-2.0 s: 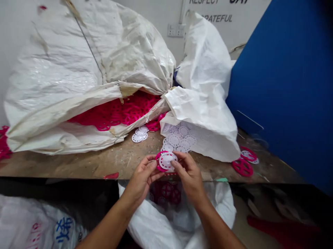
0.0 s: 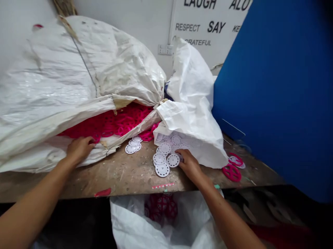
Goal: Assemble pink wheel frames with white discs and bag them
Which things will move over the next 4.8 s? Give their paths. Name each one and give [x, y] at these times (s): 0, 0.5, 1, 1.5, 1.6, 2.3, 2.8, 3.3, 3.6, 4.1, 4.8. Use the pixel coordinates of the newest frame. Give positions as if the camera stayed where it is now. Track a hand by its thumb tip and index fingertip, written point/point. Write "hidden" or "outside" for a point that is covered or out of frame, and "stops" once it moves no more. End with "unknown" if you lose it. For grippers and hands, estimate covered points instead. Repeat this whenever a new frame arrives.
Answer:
pink wheel frame: hidden [156, 170] [164, 182] [161, 189] [161, 195] hidden hidden hidden hidden hidden hidden
white perforated disc: [180, 155] [187, 164] [164, 187] [161, 191] [161, 197] hidden hidden hidden hidden hidden hidden
pink wheel frame: hidden hidden hidden hidden hidden hidden [155, 174] [160, 181] [159, 195] hidden hidden
white perforated disc: [173, 160] [173, 160] [173, 160] [173, 160] [173, 160] [177, 159] [158, 175] [160, 182] [159, 196] hidden hidden
white perforated disc: hidden hidden hidden hidden hidden hidden [176, 156] [176, 156] [176, 156] [172, 154] [156, 174]
left hand: [95, 143]/[94, 142] [152, 174]/[152, 171] [161, 182]/[164, 173] [164, 194]/[162, 181] [163, 201]/[165, 186] [95, 138]/[97, 138] [152, 173]/[154, 167] [161, 187]/[159, 175] [160, 202]/[161, 187] [104, 136]/[107, 135] [150, 174]/[151, 168]
right hand: [177, 160]/[174, 152] [192, 165]/[191, 158] [170, 178]/[165, 175] [166, 196]/[163, 184] [168, 194]/[164, 183] [178, 160]/[179, 152] [162, 175]/[158, 164] [166, 182]/[162, 171] [167, 188]/[162, 177] [171, 161]/[171, 155] [162, 173]/[159, 169]

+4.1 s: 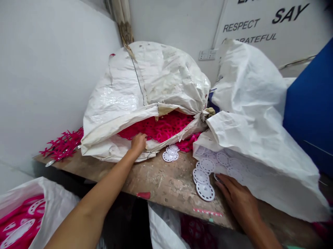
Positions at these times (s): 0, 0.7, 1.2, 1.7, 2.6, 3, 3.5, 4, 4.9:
pink wheel frame: hidden [202, 196] [211, 206] [198, 229] hidden hidden hidden hidden hidden
white perforated disc: [220, 176] [207, 199] [215, 211] [202, 235] hidden hidden hidden hidden hidden
pink wheel frame: hidden hidden hidden hidden [155, 147] [204, 203] [209, 207] [200, 228] hidden
white perforated disc: [206, 191] [206, 191] [206, 191] [206, 191] [213, 186] [206, 201] [209, 211] [201, 230] hidden
white perforated disc: [201, 176] [201, 176] [201, 176] [201, 176] [201, 176] [201, 176] [201, 176] [201, 176] [211, 188]
left hand: [146, 139]/[149, 139] [197, 194]/[197, 187] [213, 214]/[207, 196] [194, 234]/[195, 211] [153, 146]/[153, 144] [200, 198]/[199, 189] [210, 214]/[205, 197] [194, 230]/[196, 206] [180, 175]/[175, 167]
right hand: [218, 184]/[215, 176] [214, 199]/[209, 192] [224, 207]/[217, 199] [215, 207]/[211, 197] [217, 189]/[217, 178] [213, 207]/[210, 191] [221, 205]/[215, 200] [208, 192]/[202, 185] [220, 190]/[219, 184]

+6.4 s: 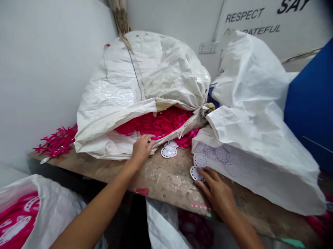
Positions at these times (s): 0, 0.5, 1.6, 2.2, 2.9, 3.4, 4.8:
pink wheel frame: hidden [164, 159] [197, 206] [200, 207] [203, 215] hidden hidden
white perforated disc: [198, 174] [205, 173] [223, 195] [201, 207] [203, 217] hidden hidden
white perforated disc: hidden hidden [207, 165] [207, 165] [207, 165] [201, 161] [211, 187]
left hand: [155, 143]/[157, 138] [161, 159]/[160, 155] [199, 205]/[196, 195] [196, 201]/[197, 191] [208, 224]/[204, 210] [154, 137]/[157, 135] [184, 181]/[181, 172]
right hand: [197, 178]/[196, 169] [213, 178]/[211, 170] [236, 199]/[235, 189] [215, 209]/[206, 198] [215, 222]/[210, 212] [197, 165]/[195, 157] [215, 187]/[215, 191]

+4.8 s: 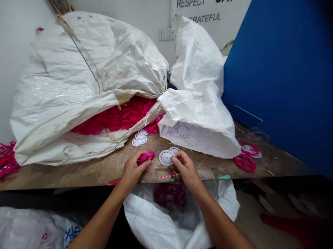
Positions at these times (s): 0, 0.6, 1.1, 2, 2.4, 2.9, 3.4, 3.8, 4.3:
pink wheel frame: [146, 158] [162, 170] [166, 171] hidden hidden hidden hidden hidden hidden
white perforated disc: [166, 158] [164, 172] [167, 174] hidden hidden hidden hidden hidden hidden
pink wheel frame: hidden hidden hidden hidden hidden [159, 162] [166, 166] [168, 171] [165, 182]
white perforated disc: [174, 151] [174, 151] [174, 151] [172, 154] [173, 150] [169, 160] [167, 166] [169, 173] [164, 183]
left hand: [150, 161]/[148, 155] [159, 166]/[162, 161] [165, 176]/[165, 168] [113, 134]/[116, 131] [114, 131]/[117, 130] [158, 172]/[160, 165] [164, 168]/[165, 162] [164, 173]/[167, 164] [166, 187]/[167, 176]
right hand: [172, 158]/[174, 161] [172, 167]/[165, 160] [173, 170]/[168, 163] [172, 159]/[171, 151] [176, 154]/[174, 150] [172, 158]/[173, 163] [173, 166]/[170, 155] [175, 164]/[171, 163] [173, 177]/[169, 168]

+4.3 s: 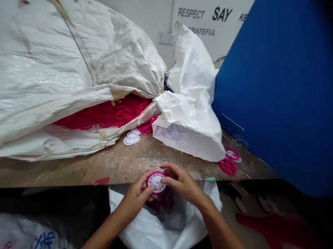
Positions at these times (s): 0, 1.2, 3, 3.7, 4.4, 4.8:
pink wheel frame: hidden hidden hidden [155, 167] [163, 194] hidden
white perforated disc: hidden hidden hidden [157, 167] [164, 197] hidden
left hand: [158, 187]/[159, 176] [133, 161]/[136, 159] [107, 125]/[110, 124] [153, 164]/[155, 159] [161, 200]/[163, 187] [116, 156]/[120, 153]
right hand: [165, 177]/[162, 168] [167, 154]/[167, 152] unknown

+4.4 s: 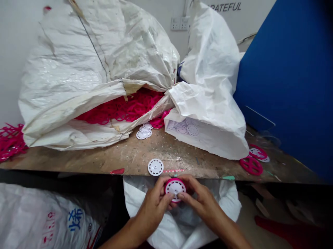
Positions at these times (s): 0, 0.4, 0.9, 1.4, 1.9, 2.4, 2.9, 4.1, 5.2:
pink wheel frame: hidden hidden hidden [163, 156] [171, 162] [168, 183] hidden hidden hidden
white perforated disc: [156, 167] [155, 166] [154, 165] [163, 157] [171, 163] [168, 185] hidden hidden hidden
white perforated disc: hidden hidden hidden hidden hidden hidden [189, 129] [171, 167] hidden
left hand: [173, 193]/[174, 181] [128, 148]/[131, 146] [129, 120]/[130, 120] [156, 156]/[158, 151] [170, 168]/[168, 157] [159, 179]/[161, 163] [120, 118]/[120, 118] [167, 164]/[168, 157] [134, 117]/[138, 115]
right hand: [180, 190]/[176, 178] [158, 175]/[153, 163] [158, 172]/[153, 164] [170, 159]/[168, 148] [178, 161]/[173, 155] [191, 142]/[189, 138] [187, 131]/[189, 127] [178, 159]/[173, 157] [194, 130]/[198, 126]

